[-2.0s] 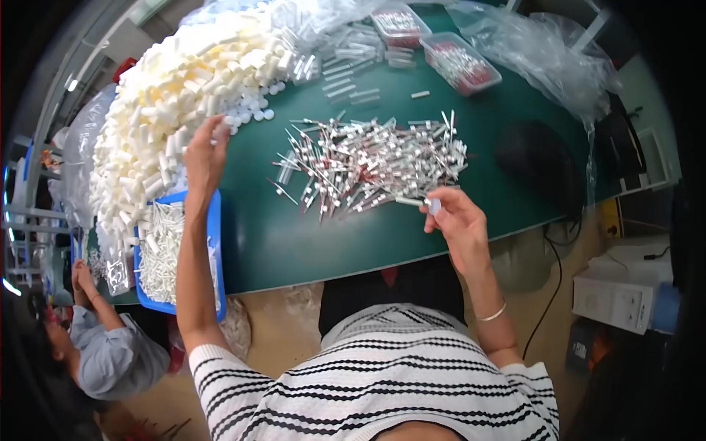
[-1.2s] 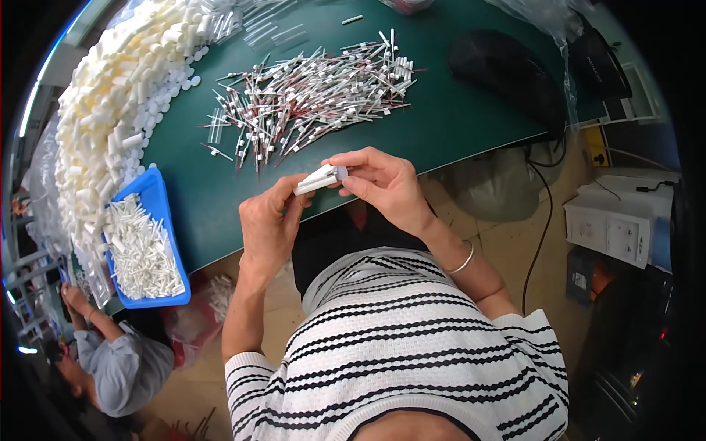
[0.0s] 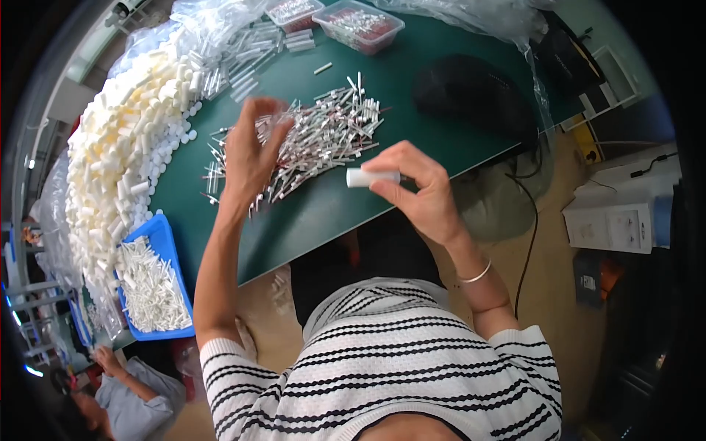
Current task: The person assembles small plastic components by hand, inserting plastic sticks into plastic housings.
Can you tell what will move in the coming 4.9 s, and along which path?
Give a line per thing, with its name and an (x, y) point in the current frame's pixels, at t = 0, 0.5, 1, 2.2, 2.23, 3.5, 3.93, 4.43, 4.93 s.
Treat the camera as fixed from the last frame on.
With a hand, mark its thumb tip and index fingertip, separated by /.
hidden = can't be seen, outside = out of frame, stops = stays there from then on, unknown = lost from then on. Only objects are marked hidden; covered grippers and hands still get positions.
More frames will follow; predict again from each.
round cap with wired white stick: (390, 178) (363, 222) (339, 259) (365, 229) (365, 227) (259, 311) hidden hidden hidden
white foam sleeve: (364, 178) (328, 235) (330, 266) (374, 242) (374, 239) (266, 321) hidden hidden hidden
clear plastic tube: (276, 119) (309, 244) (327, 268) (375, 244) (374, 241) (267, 323) hidden hidden hidden
wired pin with white connector: (213, 200) (213, 200) (213, 200) (213, 200) (213, 200) (209, 203) (234, 244) (258, 237) (292, 226)
left hand: (292, 122)/(285, 109) (325, 247)/(326, 225) (325, 263)/(333, 261) (356, 232)/(370, 231) (357, 231)/(370, 231) (253, 312)/(258, 305) (241, 295)/(246, 289) (195, 137)/(192, 132) (277, 232)/(280, 218)
right hand: (372, 187)/(367, 172) (345, 236)/(335, 225) (345, 263)/(343, 257) (378, 224)/(372, 249) (377, 224)/(371, 246) (227, 215)/(224, 209) (253, 255)/(245, 248) (285, 276)/(277, 271) (296, 230)/(282, 206)

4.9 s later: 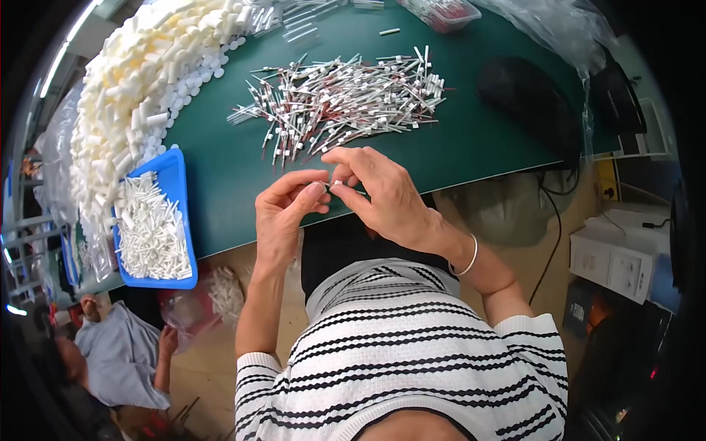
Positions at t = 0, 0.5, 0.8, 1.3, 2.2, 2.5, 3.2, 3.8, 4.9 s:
wired pin with white connector: (336, 184) (340, 188) (357, 193) (359, 197) (395, 189) (408, 187) (406, 155) (338, 187) hidden
round translucent cap: hidden (327, 195) (318, 191) (325, 194) (372, 185) (408, 175) (412, 148) hidden (350, 166)
thin white stick: (389, 32) (389, 32) (389, 32) (389, 32) (389, 32) (390, 33) (364, 160) (334, 191) (325, 175)
left hand: (316, 187)/(321, 172) (317, 195)/(322, 181) (305, 193)/(316, 173) (317, 201)/(321, 178) (369, 195)/(372, 175) (383, 37)/(381, 28) (357, 174)/(362, 158) (326, 200)/(330, 191) (325, 202)/(322, 179)
right hand: (340, 189)/(334, 159) (347, 199)/(343, 183) (362, 200)/(363, 193) (369, 204)/(368, 200) (375, 192)/(363, 189) (416, 179)/(399, 169) (421, 155)/(404, 136) (345, 187)/(349, 189) (353, 167)/(343, 162)

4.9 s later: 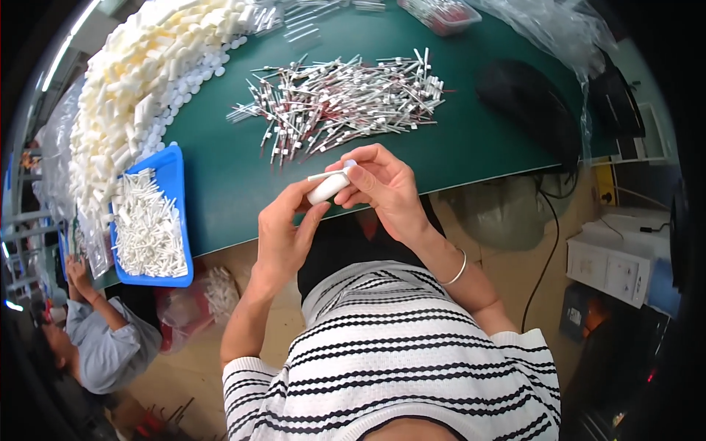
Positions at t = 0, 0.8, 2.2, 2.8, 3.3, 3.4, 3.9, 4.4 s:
round translucent cap: (350, 166) hidden (374, 222) (377, 245) (397, 206) (399, 206) (399, 203) (377, 212)
white foam sleeve: (328, 189) (336, 181) (358, 228) (366, 257) (390, 223) (390, 224) (401, 223) (384, 233)
clear plastic tube: hidden hidden (352, 231) (363, 260) (389, 226) (389, 227) (402, 225) (385, 235)
left hand: (324, 202)/(322, 180) (308, 121)/(311, 116) (346, 235)/(354, 230) (371, 247)/(374, 250) (386, 205)/(390, 210) (381, 204)/(387, 211) (390, 204)/(399, 209) (373, 215)/(388, 215)
right hand: (353, 168)/(342, 162) (346, 191)/(348, 174) (379, 233)/(374, 218) (388, 247)/(391, 238) (401, 213)/(373, 218) (406, 212)/(381, 216) (411, 209)/(396, 231) (403, 235)/(401, 225)

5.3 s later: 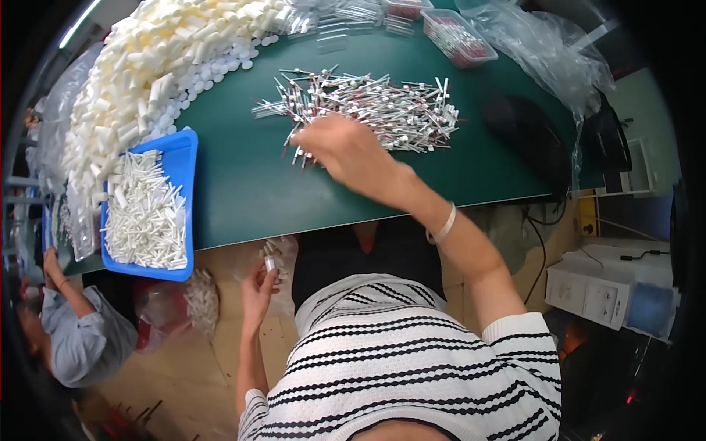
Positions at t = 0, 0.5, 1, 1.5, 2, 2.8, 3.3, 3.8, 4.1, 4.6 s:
wired pin with white connector: hidden (255, 122) (257, 123) (272, 123) (343, 141) (360, 210) (359, 214) stops
round translucent cap: hidden hidden hidden hidden (258, 79) (322, 199) (323, 205) (327, 213) stops
left hand: (277, 272)/(272, 262) (251, 170)/(247, 151) (232, 137)/(233, 118) (241, 114)/(245, 122) (256, 83)/(257, 81) (311, 199)/(322, 184) (312, 205)/(324, 190) (320, 217)/(325, 198) (323, 220)/(325, 199) (326, 224)/(325, 201)
right hand: (309, 158)/(301, 144) (272, 133)/(265, 121) (260, 119)/(261, 117) (277, 131)/(281, 122) (344, 149)/(339, 158) (367, 214)/(369, 222) (365, 220)/(371, 228) (364, 224)/(380, 232) (364, 224)/(375, 230) (363, 223)/(371, 230)

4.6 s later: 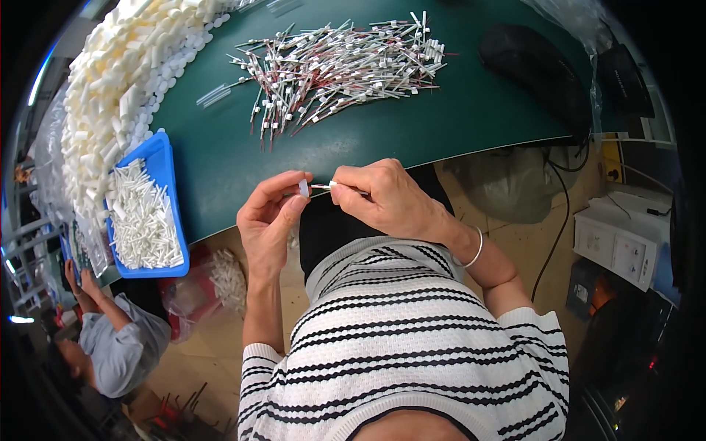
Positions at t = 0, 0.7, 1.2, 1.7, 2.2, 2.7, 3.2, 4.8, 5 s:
wired pin with white connector: (332, 185) (332, 191) (343, 196) (341, 195) (333, 196) (320, 202) hidden (290, 172) hidden
round translucent cap: (303, 189) (315, 190) (299, 186) (302, 188) (319, 194) (309, 203) (286, 208) (295, 166) (296, 126)
thin white stick: hidden hidden hidden hidden hidden hidden hidden (283, 178) (273, 144)
left hand: (300, 198)/(296, 173) (305, 193)/(310, 176) (281, 188)/(291, 171) (287, 192)/(296, 168) (307, 199)/(311, 173) (308, 213)/(307, 188) (294, 220)/(283, 195) (275, 181)/(274, 166) (127, 110)/(121, 115)
right hand: (341, 190)/(352, 196) (343, 197)/(351, 198) (353, 200)/(362, 203) (349, 200)/(365, 204) (343, 202)/(354, 204) (320, 207)/(318, 206) (291, 209)/(284, 208) (291, 177)/(301, 159) (295, 143)/(288, 123)

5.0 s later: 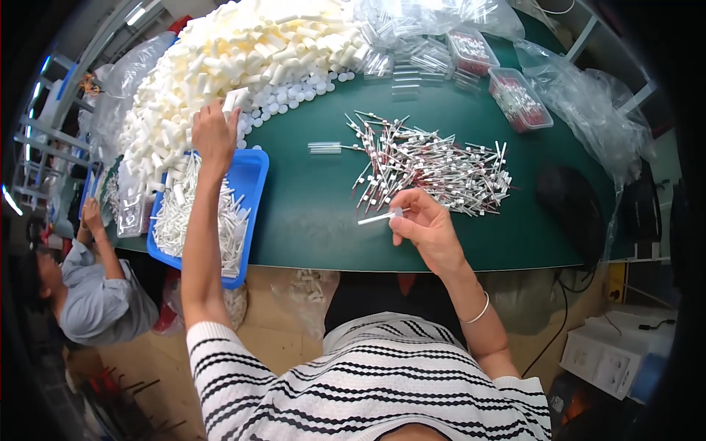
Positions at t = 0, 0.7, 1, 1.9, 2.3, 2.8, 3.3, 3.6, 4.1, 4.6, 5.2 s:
clear plastic tube: (324, 148) (324, 148) (324, 148) (326, 150) (384, 247) (391, 279) (402, 314) (433, 285) (430, 287) (438, 289) (430, 304)
round translucent cap: (398, 213) (419, 223) (417, 230) (420, 242) (414, 259) (406, 279) (415, 303) (440, 268) (436, 271) (440, 271) (431, 285)
thin white stick: (375, 218) (400, 219) (398, 227) hidden hidden hidden hidden hidden hidden hidden hidden
white foam sleeve: (231, 103) (397, 227) (392, 234) (395, 235) (406, 247) (397, 279) (404, 313) (434, 283) (431, 286) (439, 288) (430, 303)
left hand: (235, 109)/(226, 109) (371, 229)/(386, 219) (375, 241)/(382, 224) (322, 153)/(324, 138) (387, 256)/(396, 238) (394, 281)/(398, 277) (411, 303)/(415, 306) (440, 272)/(440, 273) (435, 274)/(439, 275) (434, 268)/(441, 274) (424, 285)/(435, 285)
right hand: (393, 225)/(392, 207) (428, 222)/(412, 214) (424, 228)/(410, 218) (402, 244)/(397, 226) (421, 254)/(414, 236) (414, 286)/(412, 279) (422, 305)/(425, 299) (442, 283)/(420, 281) (442, 285)/(422, 286) (450, 276)/(436, 292) (430, 319)/(448, 283)

